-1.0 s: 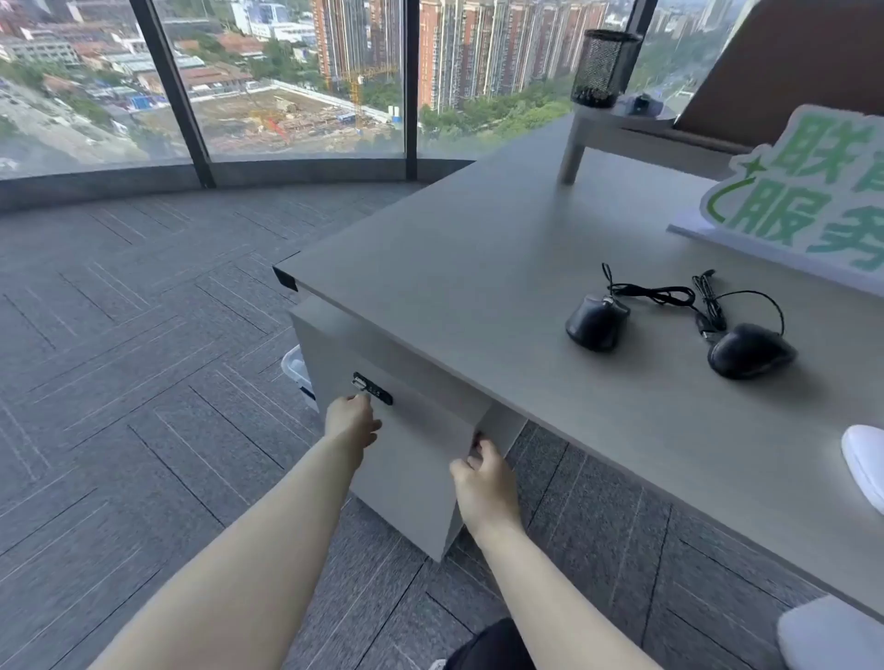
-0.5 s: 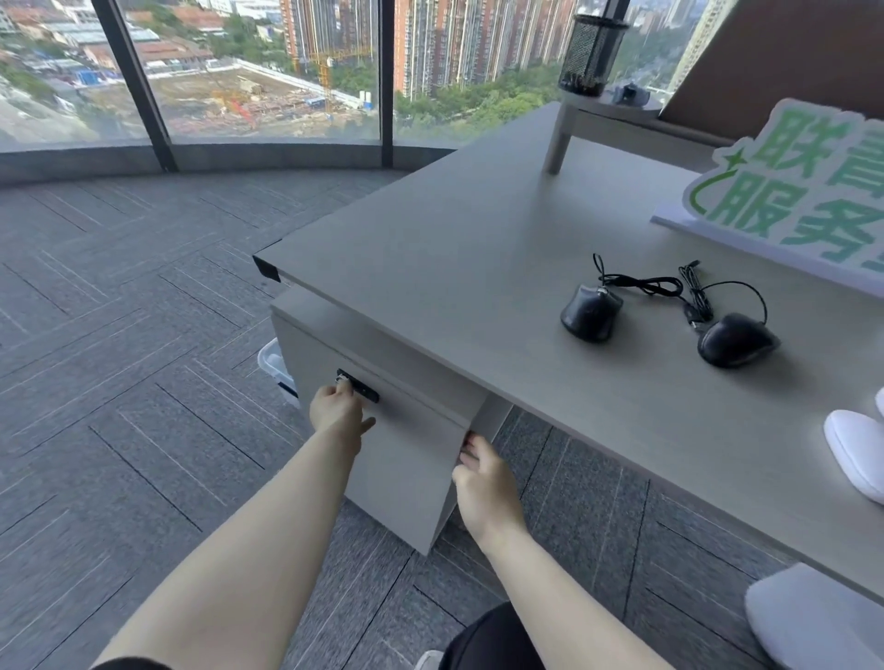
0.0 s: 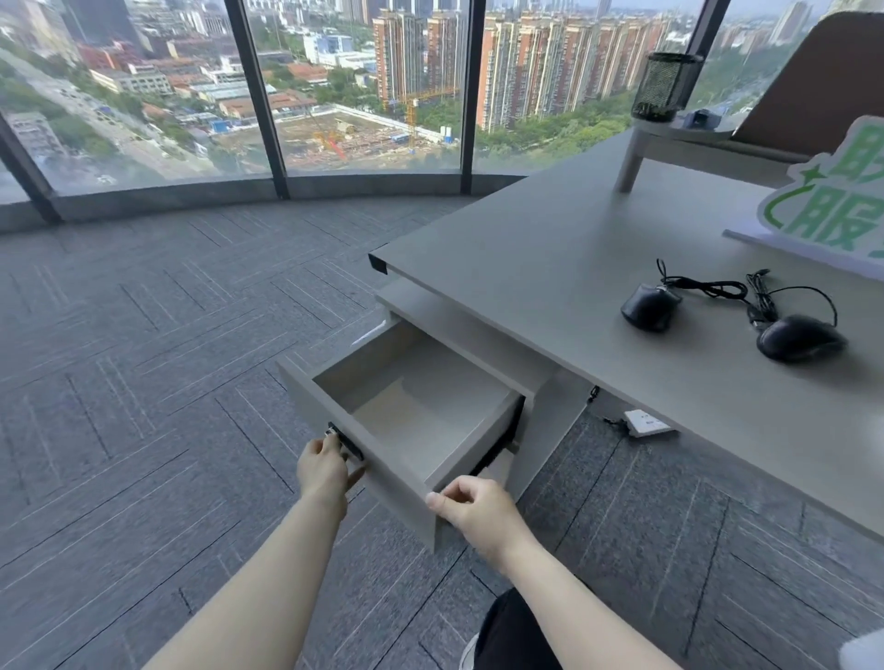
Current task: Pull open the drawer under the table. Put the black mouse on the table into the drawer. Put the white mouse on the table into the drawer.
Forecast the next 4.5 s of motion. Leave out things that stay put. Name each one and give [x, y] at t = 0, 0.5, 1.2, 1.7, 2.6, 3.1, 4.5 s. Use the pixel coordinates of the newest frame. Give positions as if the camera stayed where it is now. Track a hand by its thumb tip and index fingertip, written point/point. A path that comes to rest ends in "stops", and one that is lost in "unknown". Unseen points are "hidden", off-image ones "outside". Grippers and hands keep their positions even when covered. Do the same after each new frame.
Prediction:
grey desk drawer: [407, 421] [373, 432] [331, 419] stops
black wired mouse: [649, 307] [649, 307] [649, 307] [670, 301] [412, 182] [376, 361] [382, 427]
black wired mouse: [800, 338] [800, 338] [800, 338] [812, 330] [558, 197] [434, 387] [454, 435]
left hand: [335, 438]/[344, 440] [246, 512]/[259, 508] [612, 320]/[602, 295] [681, 313]/[656, 277] [431, 205]/[399, 150] [386, 378]/[373, 348] [840, 412]/[828, 375]
right hand: [424, 494]/[438, 516] [324, 614]/[351, 615] [751, 345]/[759, 309] [758, 327]/[774, 328] [541, 218]/[549, 154] [437, 399]/[432, 372] outside

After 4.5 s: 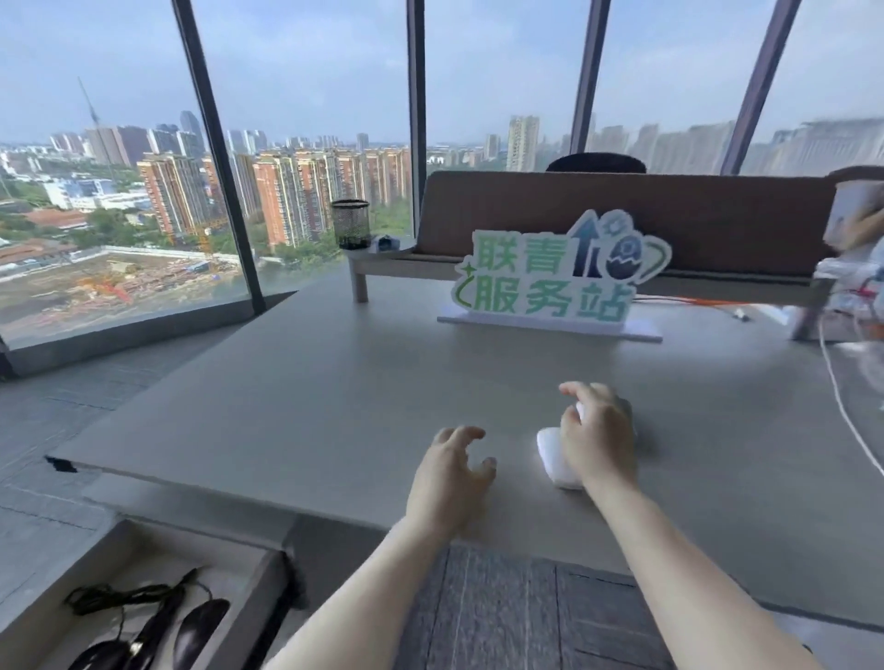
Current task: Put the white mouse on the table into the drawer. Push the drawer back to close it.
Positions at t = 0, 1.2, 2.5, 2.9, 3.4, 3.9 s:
grey desk drawer: [145, 608] [145, 608] [145, 608] outside outside [159, 583]
white wireless mouse: [557, 457] [42, 622] outside stops
white wireless mouse: [615, 419] [165, 598] outside stops
left hand: [493, 460]/[485, 431] [73, 624]/[55, 592] outside outside outside [140, 618]/[116, 580]
right hand: [581, 416]/[564, 393] [165, 633]/[182, 549] outside outside outside [228, 640]/[297, 568]

